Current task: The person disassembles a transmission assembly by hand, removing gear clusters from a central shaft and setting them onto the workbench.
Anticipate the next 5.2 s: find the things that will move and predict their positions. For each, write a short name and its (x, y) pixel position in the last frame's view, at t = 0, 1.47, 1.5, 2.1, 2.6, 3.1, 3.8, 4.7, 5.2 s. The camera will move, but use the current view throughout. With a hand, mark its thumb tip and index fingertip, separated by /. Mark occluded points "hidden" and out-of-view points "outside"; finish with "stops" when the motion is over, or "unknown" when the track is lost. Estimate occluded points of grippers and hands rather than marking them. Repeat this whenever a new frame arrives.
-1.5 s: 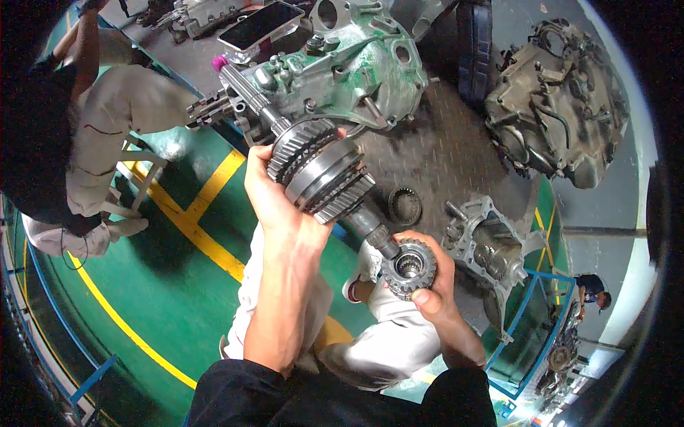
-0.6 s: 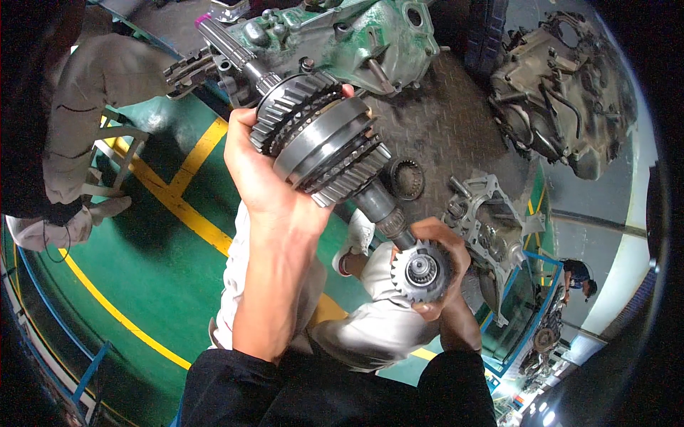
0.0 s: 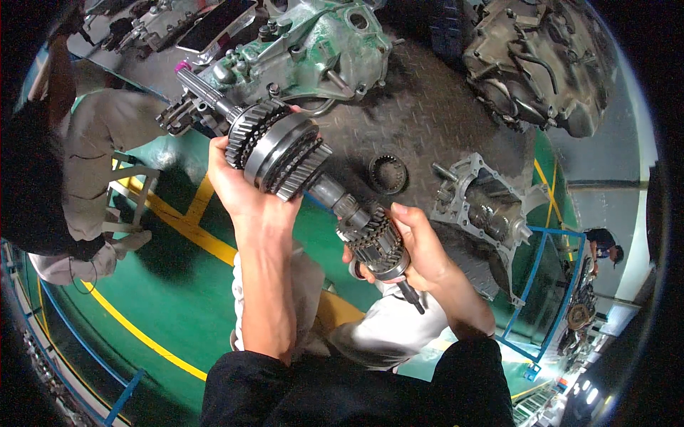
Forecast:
long splined steel shaft: (269, 144) (308, 123) (309, 123) (316, 123) (335, 80) (449, 51) (494, 75) (586, 66) (542, 51)
gear cluster on short shaft: (377, 243) (380, 243) (381, 243) (374, 238) (362, 227) (393, 214) (404, 205) (419, 200) (422, 157)
large helical gear: (256, 133) (318, 141) (319, 141) (327, 144) (347, 110) (442, 100) (482, 125) (570, 108) (526, 109)
synchronizer hub with smooth sleeve: (281, 152) (337, 169) (337, 169) (343, 174) (353, 152) (433, 156) (469, 169) (550, 162) (508, 160)
small helical gear: (305, 172) (351, 194) (352, 194) (355, 198) (360, 182) (425, 189) hidden (543, 194) hidden
left hand: (225, 135)/(267, 103) (284, 123)/(332, 112) (284, 124)/(333, 112) (293, 124)/(335, 117) (292, 102)/(346, 81) (436, 129)/(411, 43) (490, 220)/(448, 45) (573, 241)/outside (524, 220)/outside
right hand: (390, 202)/(346, 229) (393, 207)/(354, 229) (393, 207)/(354, 229) (379, 208)/(353, 214) (374, 193)/(340, 201) (433, 193)/(377, 165) (425, 188)/(402, 151) (435, 209)/(411, 150) (395, 175)/(415, 107)

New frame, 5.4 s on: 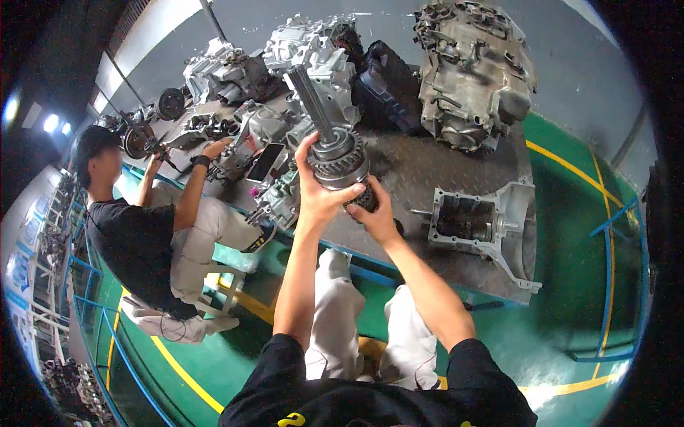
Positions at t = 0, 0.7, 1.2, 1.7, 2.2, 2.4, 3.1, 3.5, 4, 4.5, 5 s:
long splined steel shaft: (329, 139) (310, 145) (320, 143) (346, 144) (349, 137) (347, 159) (340, 147) (339, 147) (341, 145) (321, 138) (315, 140)
gear cluster on short shaft: (364, 200) (343, 204) (334, 208) hidden hidden hidden hidden (340, 206) (345, 205) (341, 193) (339, 190)
large helical gear: (338, 160) (313, 162) (322, 162) (339, 160) (336, 150) (336, 126) (385, 156) (385, 167) (385, 182) (385, 197) (385, 197)
synchronizer hub with smooth sleeve: (344, 178) (306, 173) (306, 177) (309, 178) (311, 179) (316, 172) (314, 170) (315, 163) (325, 161) (324, 153) (329, 87)
left hand: (365, 191)/(311, 134) (344, 190)/(296, 144) (348, 194)/(303, 144) (360, 192)/(318, 138) (364, 191)/(317, 137) (369, 193)/(327, 141) (364, 186)/(328, 145) (366, 184)/(330, 142) (367, 184)/(328, 143) (349, 179)/(310, 141) (313, 105)/(281, 77)
right hand: (345, 210)/(353, 181) (326, 206)/(332, 179) (336, 181)/(346, 119) (325, 181)/(326, 138) (325, 167)/(327, 130) (317, 145)/(328, 111) (371, 163)/(382, 147) (372, 200)/(380, 184) (367, 205)/(366, 175) (322, 205)/(334, 171) (323, 195)/(335, 172)

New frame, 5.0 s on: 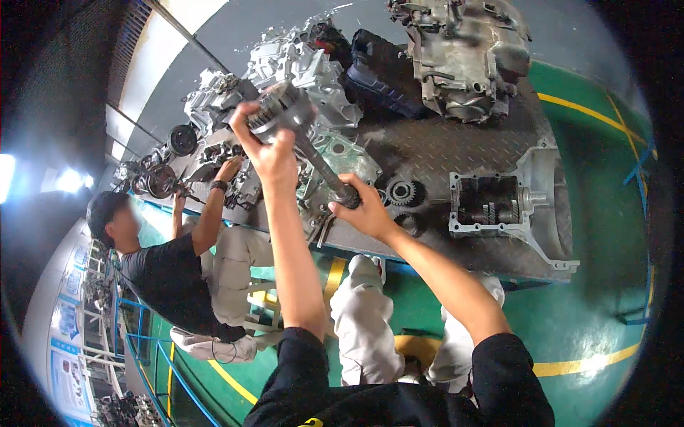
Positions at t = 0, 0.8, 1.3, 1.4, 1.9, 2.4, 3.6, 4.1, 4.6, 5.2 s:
long splined steel shaft: (311, 153) (308, 163) (341, 167) (344, 161) (375, 150) (368, 154) (371, 149) (367, 144) (352, 144) (350, 154)
gear cluster on short shaft: (347, 197) (343, 208) (355, 208) (359, 202) (382, 201) (378, 199) (380, 198) (381, 195) (376, 196) (374, 198)
synchronizer hub with smooth sleeve: (277, 112) (306, 219) (323, 220) (325, 213) (346, 216) (359, 205) (358, 201) (358, 201) hidden hidden
small helical gear: (295, 125) (314, 217) (331, 215) (331, 205) (350, 208) (363, 212) (367, 219) (313, 200) (278, 133) (303, 102)
left hand: (286, 125)/(250, 106) (290, 216)/(306, 203) (327, 208)/(323, 206) (342, 205)/(327, 201) (369, 215)/(348, 208) (374, 220)/(350, 193) (376, 237)/(354, 211) (331, 211)/(303, 191) (308, 156)/(249, 111) (326, 120)/(290, 89)
right hand: (332, 206)/(339, 180) (333, 216)/(336, 192) (343, 218)/(344, 195) (348, 212)/(348, 191) (368, 205)/(372, 187) (367, 203)/(370, 186) (369, 200)/(373, 185) (368, 198)/(373, 180) (364, 204)/(367, 182) (360, 206)/(365, 184)

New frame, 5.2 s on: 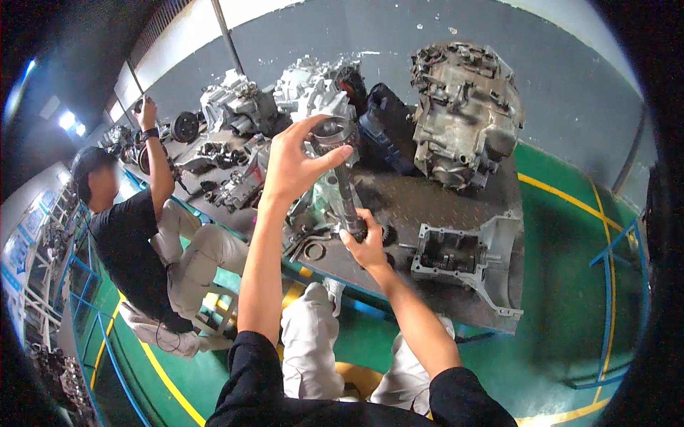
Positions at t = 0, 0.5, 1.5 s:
long splined steel shaft: (345, 187) (352, 182) (395, 195)
small helical gear: (332, 133) (355, 218) (372, 227)
left hand: (346, 153)/(325, 120) (359, 229)/(344, 200) (332, 249)/(338, 234)
right hand: (342, 232)/(350, 215) (340, 241)/(365, 201) (359, 241)/(375, 206)

